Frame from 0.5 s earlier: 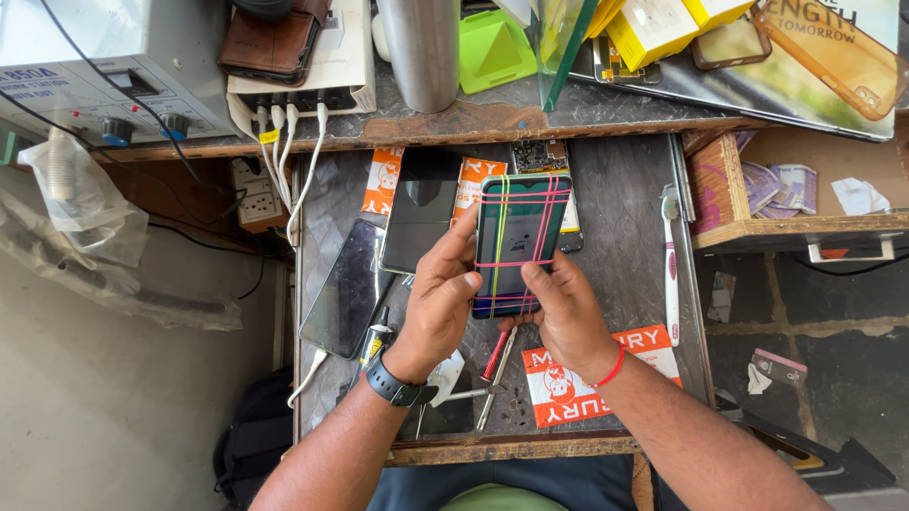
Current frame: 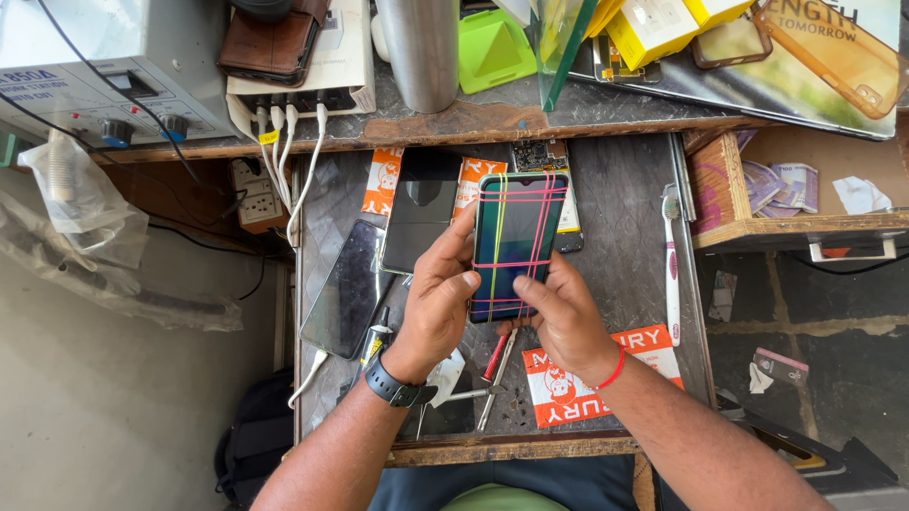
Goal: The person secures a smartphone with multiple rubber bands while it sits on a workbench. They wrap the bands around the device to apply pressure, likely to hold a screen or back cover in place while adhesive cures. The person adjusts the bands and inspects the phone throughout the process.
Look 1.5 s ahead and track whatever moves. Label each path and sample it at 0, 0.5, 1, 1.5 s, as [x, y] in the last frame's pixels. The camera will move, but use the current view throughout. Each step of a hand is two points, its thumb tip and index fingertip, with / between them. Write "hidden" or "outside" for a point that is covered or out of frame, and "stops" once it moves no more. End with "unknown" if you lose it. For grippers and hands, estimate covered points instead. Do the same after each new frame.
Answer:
right hand: [520, 277]/[505, 253] [501, 310]/[507, 231] [488, 313]/[514, 235] [532, 299]/[530, 235]

